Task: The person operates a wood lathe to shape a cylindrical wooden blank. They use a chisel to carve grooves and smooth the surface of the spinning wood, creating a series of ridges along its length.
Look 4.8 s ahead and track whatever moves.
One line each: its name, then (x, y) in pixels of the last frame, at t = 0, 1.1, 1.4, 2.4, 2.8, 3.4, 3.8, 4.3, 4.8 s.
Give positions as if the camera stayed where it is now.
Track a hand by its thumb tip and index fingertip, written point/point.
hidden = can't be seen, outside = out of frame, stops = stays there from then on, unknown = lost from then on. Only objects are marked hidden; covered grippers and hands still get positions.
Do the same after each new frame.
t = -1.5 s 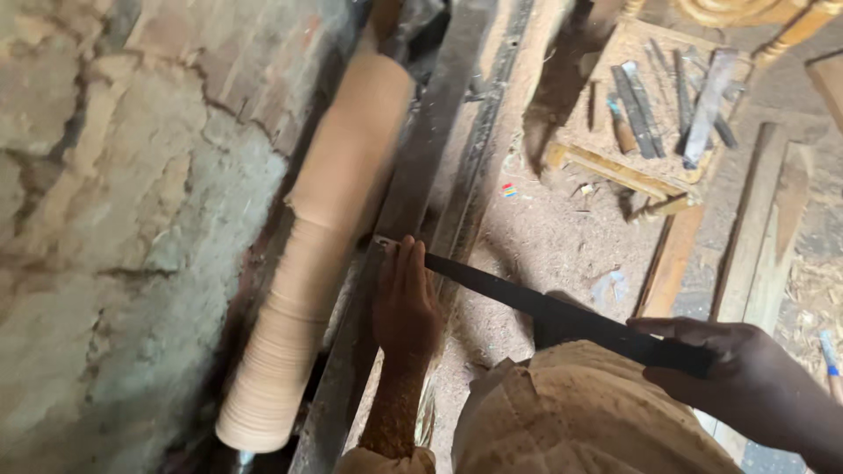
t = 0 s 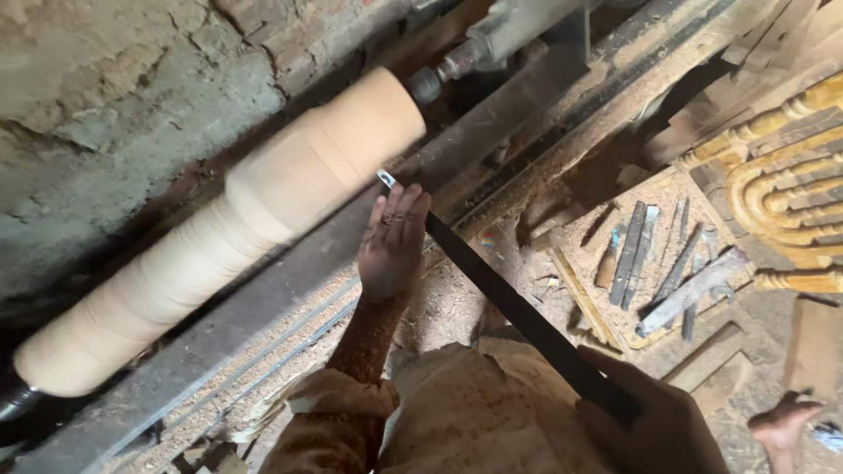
long dark turning chisel: (507, 300) (507, 299) (519, 305) (489, 318) (487, 307) (496, 300) (508, 291) (510, 302) (512, 288)
left hand: (411, 224)/(422, 196) (421, 222)/(430, 202) (447, 229)/(440, 215) (460, 233)/(444, 219) (458, 226)/(442, 211) (465, 218)/(457, 200) (468, 216)/(454, 203) (473, 212)/(466, 195) (474, 203)/(457, 200)
right hand: (576, 406)/(588, 349) (581, 417)/(586, 352) (589, 409)/(602, 356) (542, 431)/(556, 373) (543, 422)/(554, 367) (551, 419)/(565, 368) (572, 396)/(582, 342) (558, 408)/(573, 361) (574, 395)/(583, 347)

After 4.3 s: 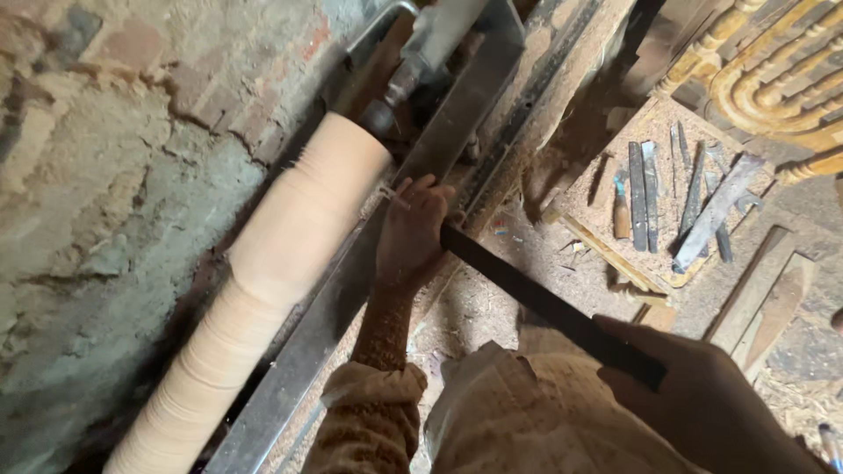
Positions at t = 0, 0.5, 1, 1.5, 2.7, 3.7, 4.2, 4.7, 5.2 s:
long dark turning chisel: (522, 288) (520, 274) (513, 281) (518, 274) (500, 283) (532, 251) (516, 273) (570, 217) (560, 192)
left hand: (460, 215)/(448, 202) (458, 207)/(442, 209) (457, 207)/(447, 200) (459, 204)/(448, 197) (455, 200)/(443, 202) (460, 197)/(445, 198) (456, 203)/(448, 198) (498, 165)/(493, 151) (511, 162)/(502, 150)
right hand: (599, 375)/(601, 324) (612, 358)/(608, 308) (592, 380)/(596, 330) (601, 367)/(600, 314) (568, 385)/(569, 323) (623, 323)/(610, 274) (598, 360)/(597, 315) (602, 68)/(594, 43) (315, 55)/(344, 48)

